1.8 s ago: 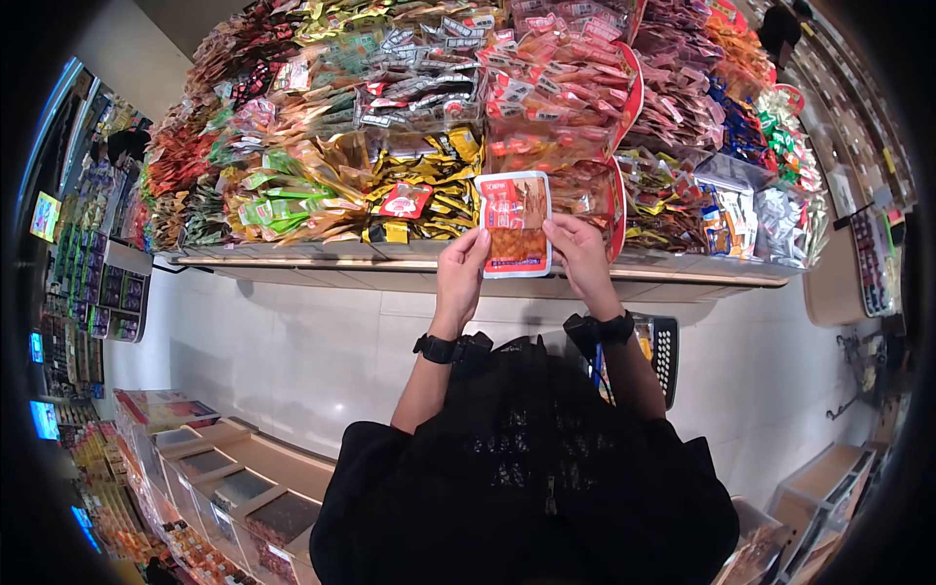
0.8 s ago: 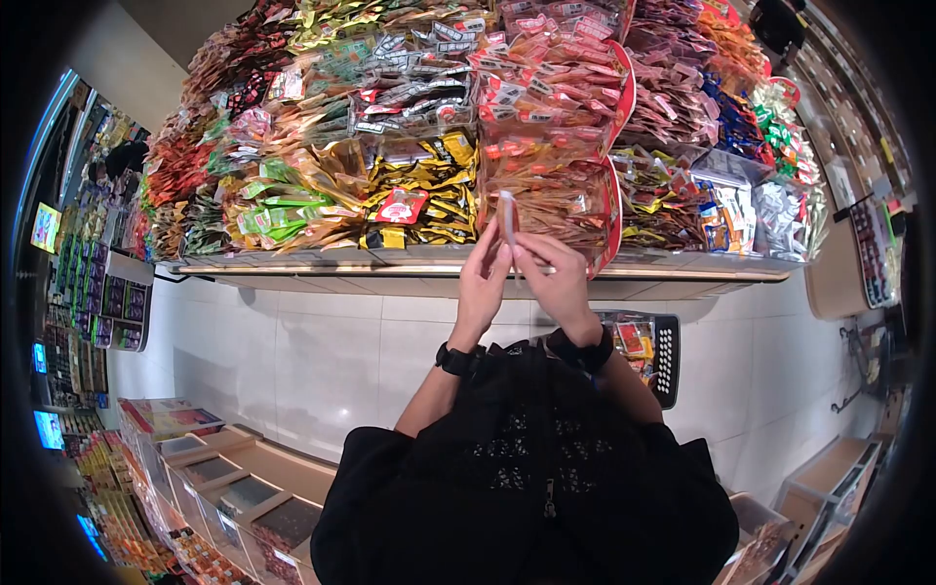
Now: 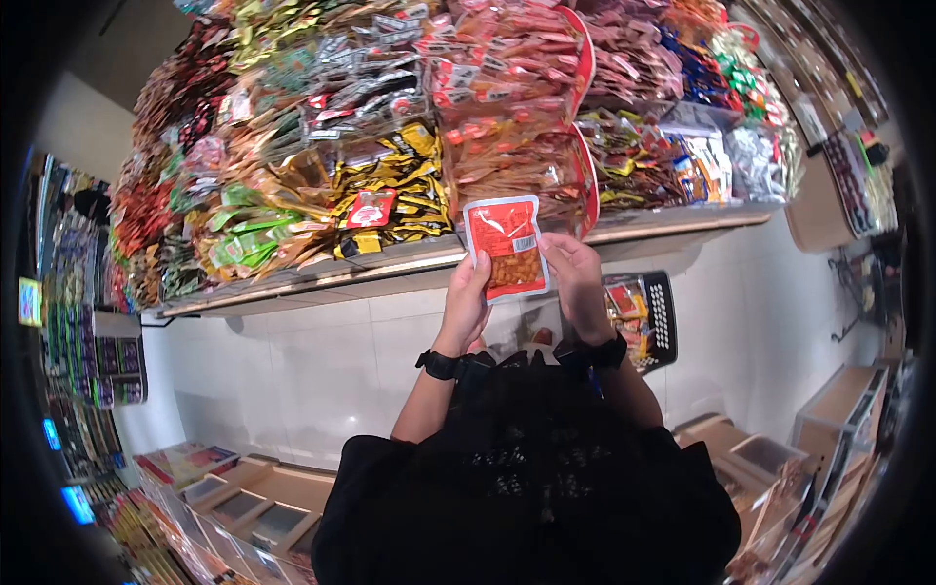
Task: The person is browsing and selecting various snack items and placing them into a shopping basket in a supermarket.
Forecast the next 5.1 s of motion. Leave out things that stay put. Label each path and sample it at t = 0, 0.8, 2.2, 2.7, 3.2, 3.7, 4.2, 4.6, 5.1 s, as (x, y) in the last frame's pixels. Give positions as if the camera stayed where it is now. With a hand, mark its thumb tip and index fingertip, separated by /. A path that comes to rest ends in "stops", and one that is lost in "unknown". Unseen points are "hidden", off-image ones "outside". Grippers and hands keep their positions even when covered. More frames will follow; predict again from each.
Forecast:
red snack packet with white border: (506, 247) (638, 345) (602, 326) stops
black-and-white packet of spicy sticks: hidden hidden hidden hidden hidden (393, 13) (350, 10) (321, 82) (332, 96)
left hand: (483, 250)/(501, 236) (658, 321)/(655, 315) (607, 380)/(608, 373) (471, 366)/(475, 358) (438, 243)/(445, 241) (350, 189)/(359, 182) (322, 165)/(332, 158) (293, 118)/(306, 108) (316, 114)/(323, 106)
right hand: (545, 241)/(535, 235) (676, 329)/(673, 326) (647, 360)/(640, 359) (561, 356)/(555, 354) (484, 183)/(481, 181) (396, 25)/(403, 16) (364, 5)/(372, 3) (340, 45)/(342, 52) (354, 87)/(354, 86)

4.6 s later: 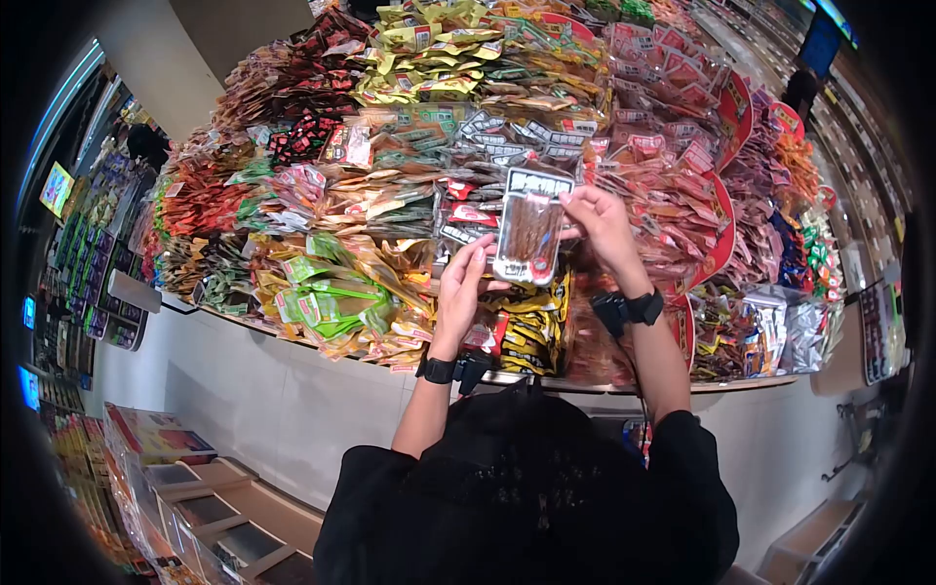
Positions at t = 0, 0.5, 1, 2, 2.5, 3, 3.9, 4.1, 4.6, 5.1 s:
black-and-white packet of spicy sticks: (531, 225) (532, 250) (531, 255) (499, 283) (527, 330) (643, 447) (634, 438) (636, 437) (636, 437) hidden
left hand: (479, 249)/(490, 236) (512, 260)/(515, 246) (507, 265)/(514, 252) (465, 268)/(475, 258) (493, 322)/(506, 314) (663, 476)/(665, 461) (664, 419)/(660, 411) (656, 430)/(652, 430) (660, 510)/(665, 506) (516, 496)/(524, 489)
right hand: (568, 191)/(564, 198) (568, 251)/(561, 244) unknown

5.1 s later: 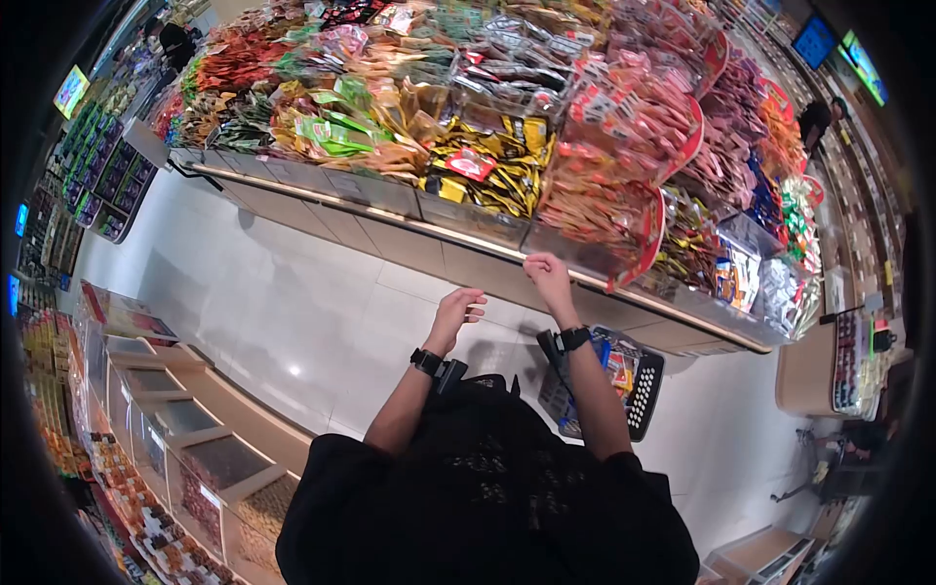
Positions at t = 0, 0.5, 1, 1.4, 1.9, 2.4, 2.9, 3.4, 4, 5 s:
red snack pouch with white label: (468, 165) (468, 165) (468, 165) (468, 165) (469, 143) (498, 167) (515, 172) (513, 173) (502, 173) (561, 235)
left hand: (472, 293)/(481, 289) (429, 216)/(438, 214) (443, 211)/(452, 210) (424, 223)/(434, 219) (429, 210)/(438, 206) (471, 145)/(480, 143) (490, 143)/(502, 142) (495, 144)/(504, 142) (488, 147)/(498, 141) (561, 197)/(570, 195)
right hand: (528, 259)/(530, 256) (494, 167)/(503, 162) (516, 146)/(519, 144) (507, 144)/(508, 140) (483, 134)/(488, 143) (525, 140)/(514, 151) (550, 140)/(530, 144) (552, 141)/(538, 155) (526, 151)/(530, 143) (602, 220)/(598, 217)

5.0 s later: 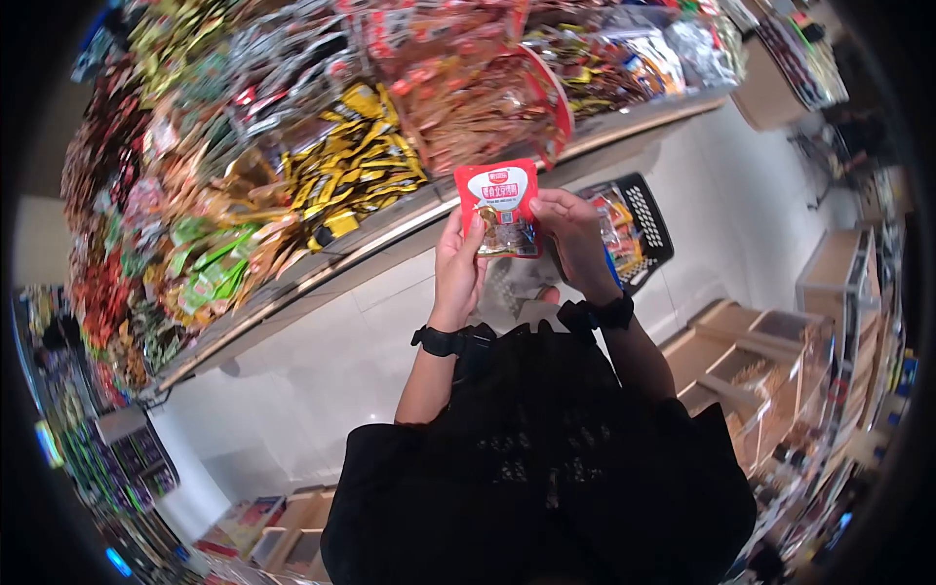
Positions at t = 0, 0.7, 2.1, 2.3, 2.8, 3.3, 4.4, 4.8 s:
red snack pouch with white label: (500, 209) (668, 211) hidden hidden hidden hidden hidden hidden
long yellow bamboo shoot packet: hidden hidden hidden hidden hidden hidden (287, 281) (213, 269)
left hand: (479, 213)/(482, 193) (667, 197)/(661, 194) (521, 316)/(526, 306) (479, 326)/(484, 315) (452, 270)/(458, 262) (383, 231)/(393, 223) (271, 309)/(277, 302) (214, 304)/(208, 271)
right hand: (538, 198)/(529, 191) (681, 220)/(677, 219) (601, 257)/(596, 256) (565, 289)/(561, 288) (523, 231)/(516, 227) (448, 190)/(442, 192) (300, 274)/(290, 266) (195, 212)/(197, 208)

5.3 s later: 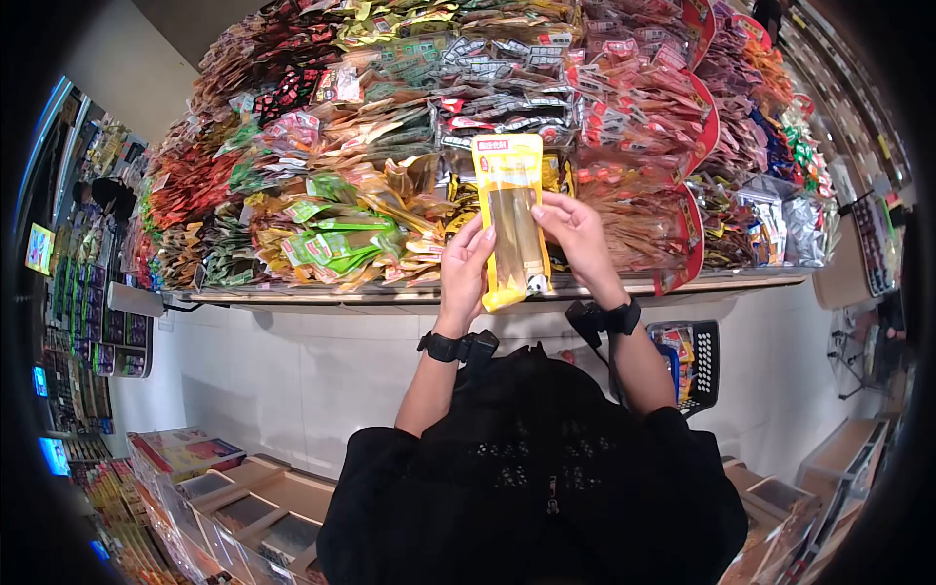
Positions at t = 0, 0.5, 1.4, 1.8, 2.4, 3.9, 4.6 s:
long yellow bamboo shoot packet: (513, 222) (545, 225) (545, 220) (546, 221) (550, 210) (574, 246) (623, 303)
left hand: (493, 229)/(494, 207) (520, 231)/(520, 211) (521, 228)/(519, 206) (521, 229)/(518, 207) (561, 250)/(546, 217) (567, 282)/(552, 247) (625, 344)/(604, 311)
right hand: (542, 200)/(534, 191) (578, 213)/(565, 206) (580, 211)/(565, 203) (581, 214)/(566, 206) (570, 225)/(562, 211) (583, 322)/(584, 265) (641, 364)/(634, 326)

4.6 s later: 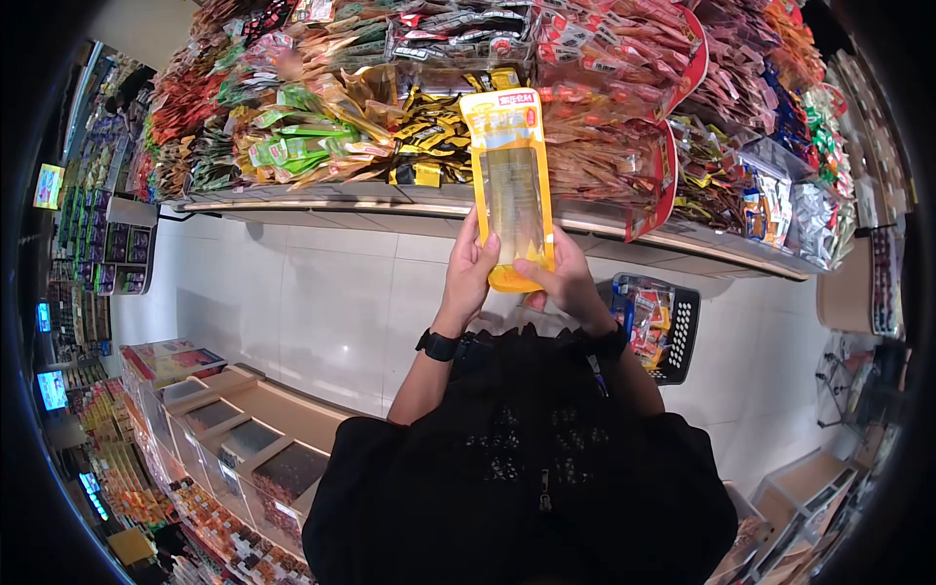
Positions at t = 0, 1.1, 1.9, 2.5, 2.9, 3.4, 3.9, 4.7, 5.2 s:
long yellow bamboo shoot packet: (510, 190) (638, 334) (654, 314) (647, 325) (647, 325) (647, 325) hidden hidden hidden
left hand: (498, 232)/(485, 196) (623, 374)/(621, 341) (658, 307)/(654, 305) (656, 333)/(650, 326) (667, 364)/(666, 358) (605, 373)/(607, 366) (474, 349)/(483, 343) (512, 195)/(519, 193) (489, 106)/(499, 106)
right hand: (519, 262)/(519, 217) (623, 393)/(633, 368) (665, 338)/(665, 335) (667, 344)/(665, 342) (699, 371)/(695, 368) (665, 364)/(660, 361) (619, 346)/(616, 347) (650, 205)/(645, 207) (612, 111)/(602, 109)

